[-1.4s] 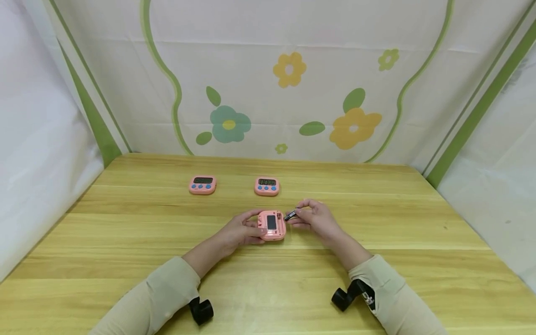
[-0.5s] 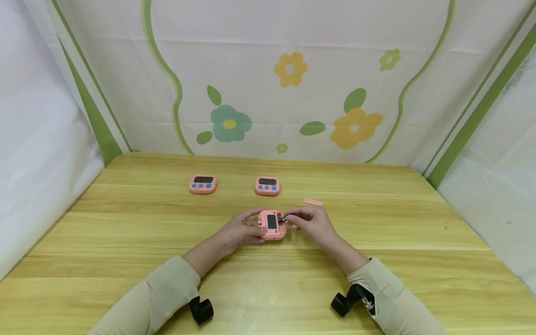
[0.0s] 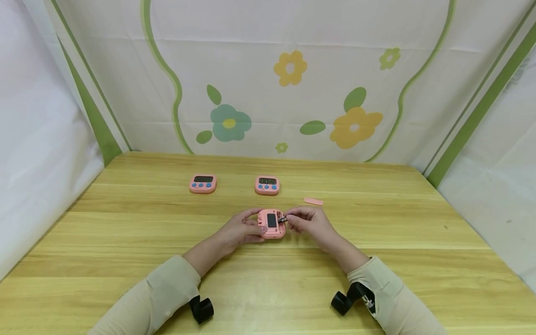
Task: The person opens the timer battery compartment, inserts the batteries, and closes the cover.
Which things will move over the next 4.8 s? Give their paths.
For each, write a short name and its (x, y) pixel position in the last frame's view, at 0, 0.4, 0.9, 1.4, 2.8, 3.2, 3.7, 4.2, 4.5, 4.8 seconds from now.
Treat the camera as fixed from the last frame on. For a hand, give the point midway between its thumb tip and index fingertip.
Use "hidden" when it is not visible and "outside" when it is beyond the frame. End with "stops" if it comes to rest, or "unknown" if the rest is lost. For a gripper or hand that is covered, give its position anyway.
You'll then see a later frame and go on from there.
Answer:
right hand: (286, 218) (282, 225) (282, 220) (280, 222) (280, 222) (293, 211) (317, 196) (319, 201) stops

